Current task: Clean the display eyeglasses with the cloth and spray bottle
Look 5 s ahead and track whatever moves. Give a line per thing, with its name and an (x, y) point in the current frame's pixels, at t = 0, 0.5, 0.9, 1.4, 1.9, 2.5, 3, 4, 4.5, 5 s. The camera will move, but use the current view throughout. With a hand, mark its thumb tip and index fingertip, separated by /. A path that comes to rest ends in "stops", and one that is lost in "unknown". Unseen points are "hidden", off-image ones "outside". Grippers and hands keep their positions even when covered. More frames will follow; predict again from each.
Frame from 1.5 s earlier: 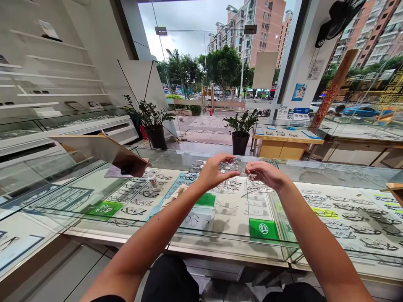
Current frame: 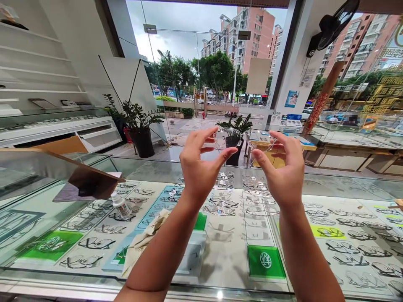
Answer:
thin silver-framed eyeglasses: (244, 139) (242, 141) (241, 141) (244, 140) (243, 139) (245, 140) (243, 139) (246, 141) (248, 146) (246, 161)
left hand: (237, 150)/(221, 129) (237, 151)/(217, 132) (236, 150)/(217, 132) (235, 147)/(221, 133) (234, 147)/(219, 130) (237, 150)/(221, 129) (237, 149)/(221, 129) (236, 150)/(224, 130) (239, 157)/(233, 134) (243, 169)/(245, 146)
right hand: (257, 152)/(268, 133) (255, 152)/(265, 135) (254, 152)/(266, 136) (256, 151)/(270, 134) (254, 151)/(268, 136) (254, 152)/(268, 135) (253, 151)/(264, 136) (277, 140)/(272, 140) (274, 144)/(268, 142) (254, 164)/(252, 166)

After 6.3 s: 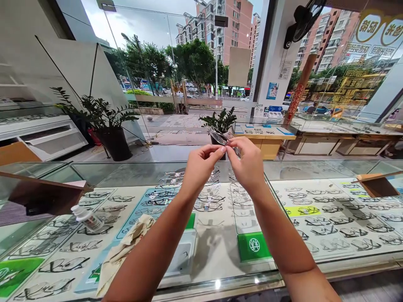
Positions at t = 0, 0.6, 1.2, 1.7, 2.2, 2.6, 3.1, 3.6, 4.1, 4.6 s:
thin silver-framed eyeglasses: (222, 140) (219, 142) (215, 179) (214, 178) (214, 178) hidden hidden hidden hidden hidden
black-framed eyeglasses: hidden hidden hidden hidden hidden (212, 175) (213, 176) (213, 173) (220, 148) (222, 149)
left hand: (229, 149)/(226, 152) (219, 149)/(218, 153) (210, 187)/(212, 186) (207, 191)/(210, 190) (207, 193)/(209, 190) (207, 183)/(209, 182) (206, 183)/(208, 182) (207, 177)/(208, 176) (220, 148)/(216, 153) (223, 151)/(218, 153)
right hand: (229, 147)/(224, 150) (222, 154)/(220, 157) (232, 146)/(250, 169) (224, 152)/(244, 170) (221, 154)/(244, 171) (223, 152)/(248, 171) (227, 149)/(249, 171) (231, 146)/(253, 168) (232, 148)/(244, 163) (225, 151)/(226, 154)

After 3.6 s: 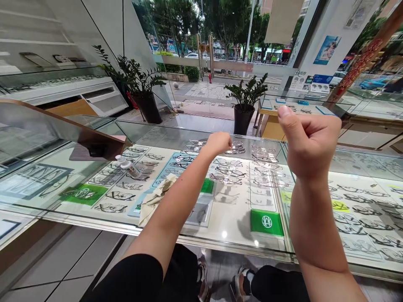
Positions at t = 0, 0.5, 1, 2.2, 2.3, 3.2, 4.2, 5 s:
black-framed eyeglasses: (236, 147) (259, 114) (263, 114) (262, 102) (258, 106) (256, 109) (268, 110) (260, 123)
left hand: (229, 149)/(230, 149) (261, 112)/(251, 121) (266, 116)/(255, 121) (245, 116)/(242, 125) (247, 116)/(242, 124) (241, 99)/(234, 109) (245, 107)/(241, 116) (251, 119)/(247, 128)
right hand: (281, 109)/(306, 148) (283, 112)/(293, 139) (268, 118)/(267, 123) (310, 102)/(306, 101) (285, 109)/(280, 111) (276, 111)/(276, 121) (304, 95)/(294, 93) (273, 109)/(271, 111)

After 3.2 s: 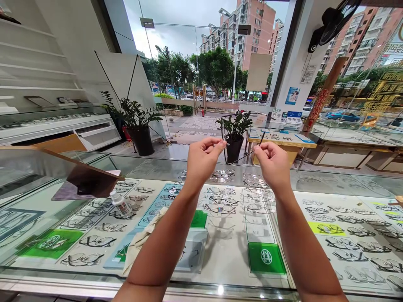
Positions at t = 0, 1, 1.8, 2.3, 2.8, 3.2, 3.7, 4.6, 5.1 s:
black-framed eyeglasses: (241, 147) (249, 148) (245, 156) (235, 161) (232, 178) (250, 182) (252, 175) (232, 190) (243, 192)
small white spray bottle: (120, 204) (120, 204) (120, 204) (120, 204) (120, 204) (122, 205) (204, 174) (225, 185) (226, 189)
left hand: (229, 142)/(225, 148) (232, 147)/(230, 152) (238, 154)/(235, 160) (237, 158)/(235, 161) (156, 193)/(162, 190) (128, 206)/(118, 204) (194, 162)/(207, 179) (226, 178)/(225, 190) (235, 184)/(227, 195)
right hand: (255, 148)/(257, 154) (270, 138)/(265, 136) (253, 146)/(252, 147) (230, 164)/(228, 159) (229, 179)/(231, 174) (248, 192)/(248, 186) (247, 180)/(245, 180) (233, 194)/(232, 198) (244, 184)/(241, 187)

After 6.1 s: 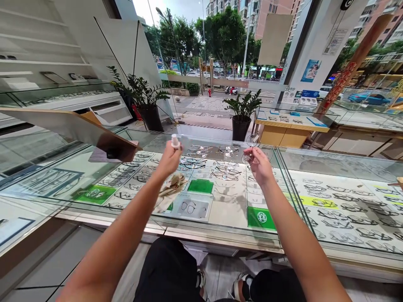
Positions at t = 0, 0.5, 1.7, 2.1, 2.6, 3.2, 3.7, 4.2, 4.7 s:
beige cleaning cloth: (170, 190) (170, 190) (169, 176) (211, 173) (213, 202) (208, 199) (198, 197) (191, 201) (185, 208)
black-framed eyeglasses: (250, 152) (249, 155) (248, 158) (248, 159) (245, 159) (247, 154) (246, 157) stops
small white spray bottle: (175, 143) (135, 167) hidden hidden (135, 168) stops
left hand: (181, 151)/(181, 147) (146, 172)/(139, 167) (174, 137)/(172, 134) (176, 132)/(172, 133) (189, 207)/(191, 205) (197, 201)/(200, 200) (195, 185)/(190, 181) (184, 202)/(180, 202) (176, 214)/(172, 217)
right hand: (252, 149)/(250, 151) (252, 151)/(250, 153) (251, 152)/(249, 154) (251, 152)/(250, 154) (248, 153)/(247, 155) (248, 153)/(246, 155) (248, 154)/(246, 156) (245, 155)/(243, 157) (244, 156)/(243, 157)

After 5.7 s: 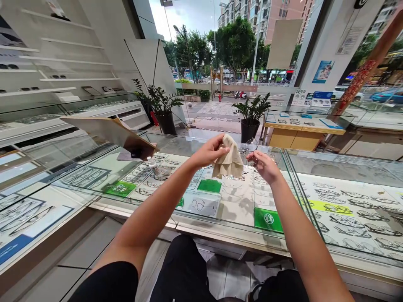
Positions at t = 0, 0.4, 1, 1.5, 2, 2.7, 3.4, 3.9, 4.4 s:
beige cleaning cloth: (229, 158) (231, 156) (233, 157) (232, 156) (234, 158) (235, 158) (242, 151) stops
black-framed eyeglasses: (251, 156) (253, 154) (249, 154) (246, 155) (241, 160) (241, 158) stops
left hand: (233, 150)/(230, 146) (232, 152)/(235, 150) (239, 154)/(235, 153) (238, 153)/(235, 148) (238, 157)/(234, 150) (239, 153)/(234, 158) (234, 146)/(230, 152) (237, 149)/(233, 151) (238, 149)/(232, 149)
right hand: (253, 153)/(252, 156) (256, 151)/(255, 155) (251, 153)/(251, 157) (248, 156)/(247, 159) (242, 161)/(243, 166) (240, 160)/(241, 166) (238, 159)/(237, 164) (240, 158)/(239, 161) (241, 157)/(240, 161)

